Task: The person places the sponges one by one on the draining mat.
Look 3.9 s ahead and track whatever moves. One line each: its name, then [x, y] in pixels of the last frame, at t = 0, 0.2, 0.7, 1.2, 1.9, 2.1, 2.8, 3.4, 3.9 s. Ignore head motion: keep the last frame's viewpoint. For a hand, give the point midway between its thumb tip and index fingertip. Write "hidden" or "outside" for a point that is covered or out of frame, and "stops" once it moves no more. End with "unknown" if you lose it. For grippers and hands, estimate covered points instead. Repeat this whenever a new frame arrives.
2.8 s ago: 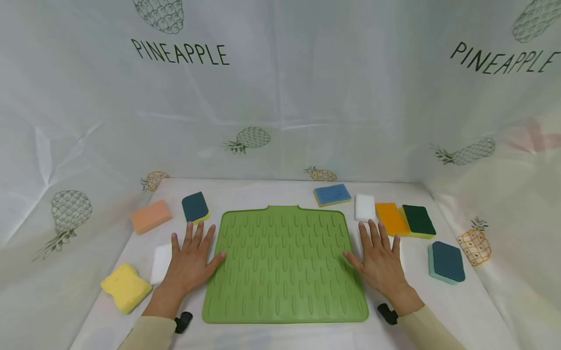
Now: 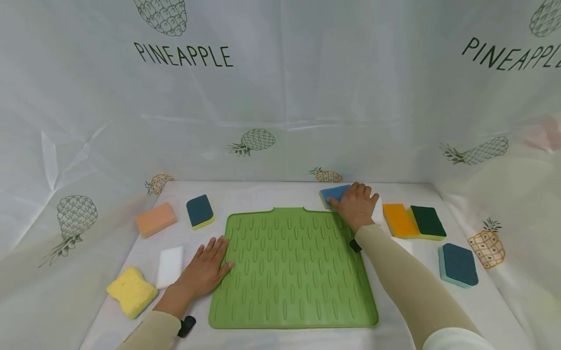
blue and yellow sponge: [336, 194] [336, 194] [335, 193] [329, 191] [325, 191] [324, 191] [303, 192] [270, 208] [245, 225]
right hand: [346, 197] [347, 199] [345, 199] [336, 191] [331, 192] [330, 191] [308, 194] [274, 210] [249, 225]

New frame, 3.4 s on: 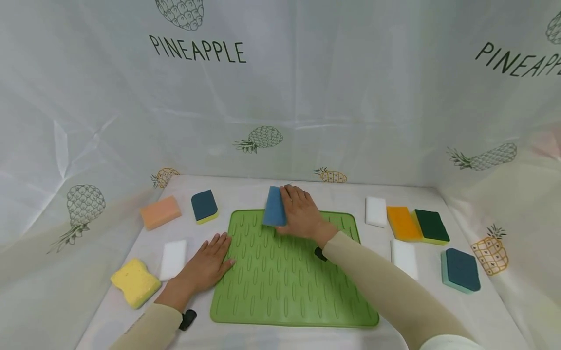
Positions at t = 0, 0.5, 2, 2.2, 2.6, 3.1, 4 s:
blue and yellow sponge: [275, 206] [250, 221] hidden [246, 228] stops
right hand: [280, 208] [254, 222] unknown

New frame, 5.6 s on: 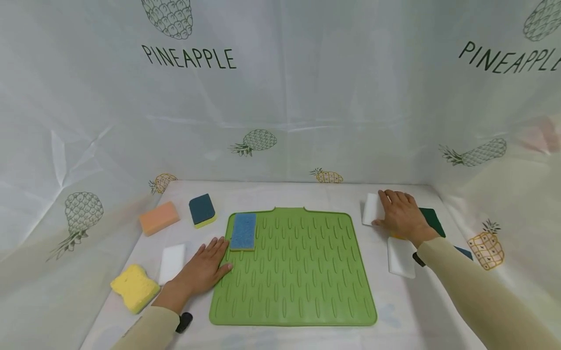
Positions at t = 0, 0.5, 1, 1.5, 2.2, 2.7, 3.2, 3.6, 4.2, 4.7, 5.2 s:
white sponge: [373, 208] [372, 208] [356, 205] [333, 206] [288, 219] [273, 228] [269, 230] stops
right hand: [382, 209] [380, 211] [363, 208] [340, 208] [291, 221] [274, 229] [270, 231] [269, 232] [269, 232] [269, 232] [278, 224]

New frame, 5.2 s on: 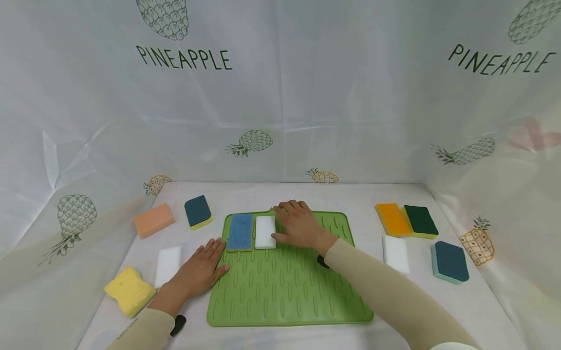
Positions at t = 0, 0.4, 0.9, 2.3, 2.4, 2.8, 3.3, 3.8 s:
right hand: [274, 224] [304, 219] [354, 216] [407, 222] [407, 222] [407, 221] [410, 218] [402, 213]

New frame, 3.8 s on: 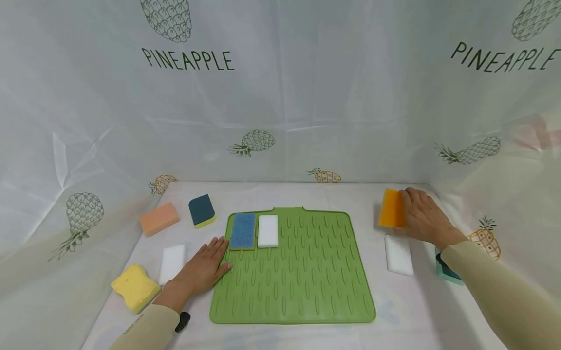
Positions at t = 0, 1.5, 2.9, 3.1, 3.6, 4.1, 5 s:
orange sponge: [393, 209] [321, 217] [292, 228] stops
right hand: [405, 213] [326, 218] [295, 229] [294, 230] [294, 230] [293, 230] [304, 212]

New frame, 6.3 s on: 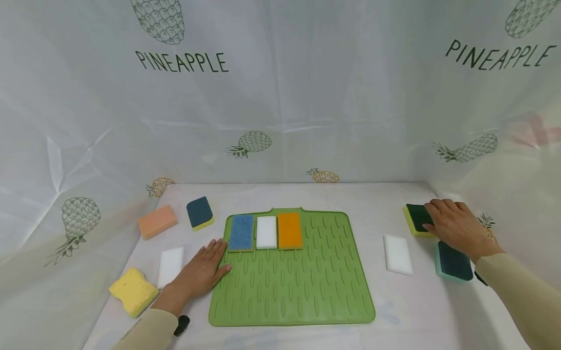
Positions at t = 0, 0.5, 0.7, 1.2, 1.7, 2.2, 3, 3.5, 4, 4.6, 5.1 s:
dark green and yellow sponge: [420, 219] [422, 219] [425, 220] [426, 221] [411, 210] [388, 207] [361, 206] [343, 211] [328, 219] [318, 225] [316, 227]
right hand: [432, 219] [436, 220] [437, 220] [436, 226] [422, 215] [397, 210] [369, 209] [349, 213] [333, 220] [322, 226] [319, 228]

